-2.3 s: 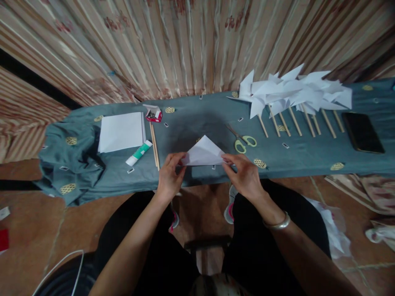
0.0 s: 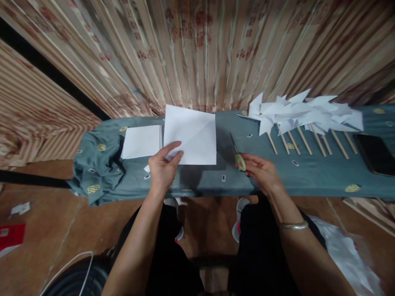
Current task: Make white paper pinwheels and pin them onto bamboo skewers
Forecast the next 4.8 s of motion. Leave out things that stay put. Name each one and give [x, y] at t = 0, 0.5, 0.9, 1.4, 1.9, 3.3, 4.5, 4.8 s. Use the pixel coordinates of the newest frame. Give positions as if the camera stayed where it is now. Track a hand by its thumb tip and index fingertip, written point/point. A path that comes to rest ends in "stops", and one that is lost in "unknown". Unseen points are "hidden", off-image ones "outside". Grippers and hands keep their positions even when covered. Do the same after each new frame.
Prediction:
creased white paper square: [190, 136] [183, 131] [186, 134] [190, 135] [191, 136] [191, 138] [196, 140] [196, 141]
green-handled scissors: [238, 156] [229, 171] [222, 177] stops
left hand: [183, 151]/[180, 143] [175, 147]/[173, 139] [178, 150]/[176, 141] [182, 151]/[181, 143] [182, 152]/[181, 144] [182, 153]/[182, 144] [188, 156]/[186, 148] [188, 156]/[187, 147]
right hand: [240, 163]/[239, 158] [224, 176]/[217, 172] [219, 186]/[210, 180] [219, 185]/[210, 180] [217, 186]/[210, 180] [215, 190]/[209, 182] stops

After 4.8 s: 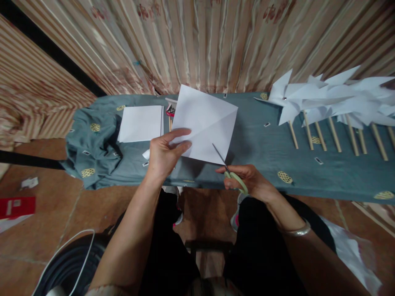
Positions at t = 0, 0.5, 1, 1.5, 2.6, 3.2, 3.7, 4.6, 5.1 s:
creased white paper square: [203, 125] [209, 129] [209, 129] [211, 132] [214, 133] [214, 132] [204, 129] [231, 169] [228, 139]
green-handled scissors: [227, 169] [230, 169] [230, 170] [230, 170] [231, 171] [231, 171] [241, 179] [265, 150] [272, 138]
left hand: [192, 144]/[190, 133] [197, 147]/[195, 136] [197, 147]/[195, 136] [199, 150]/[197, 138] [202, 152]/[200, 140] [202, 150]/[199, 138] [194, 145]/[190, 130] [219, 160]/[210, 137] [230, 152]/[223, 141]
right hand: [222, 184]/[214, 173] [221, 184]/[219, 179] [222, 187]/[218, 177] [223, 186]/[218, 179] [222, 184]/[220, 182] [222, 183]/[219, 179] [238, 193]/[227, 181] [250, 160]/[252, 152] [248, 142]/[253, 140]

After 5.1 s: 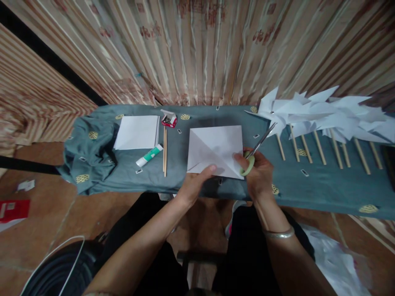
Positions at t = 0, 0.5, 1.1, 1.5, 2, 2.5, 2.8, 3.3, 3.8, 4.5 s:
creased white paper square: [215, 151] [186, 130] [188, 138] stops
green-handled scissors: [255, 151] [225, 178] [216, 185] stops
left hand: [214, 164]/[211, 152] [167, 137]/[163, 131] [170, 142]/[168, 134] [170, 142]/[169, 133] [170, 141]/[166, 133] [172, 142]/[167, 132] [172, 142]/[168, 132] [171, 142]/[170, 134] stops
right hand: [233, 154]/[240, 152] [216, 183]/[213, 180] [207, 197]/[207, 196] [207, 198]/[206, 196] [207, 198]/[206, 195] stops

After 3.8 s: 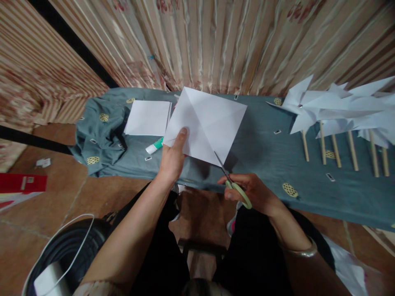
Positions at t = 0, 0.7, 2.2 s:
creased white paper square: [205, 127] [204, 126] [217, 133]
left hand: [185, 128]/[184, 122] [184, 128]/[182, 121] [195, 134]/[198, 128]

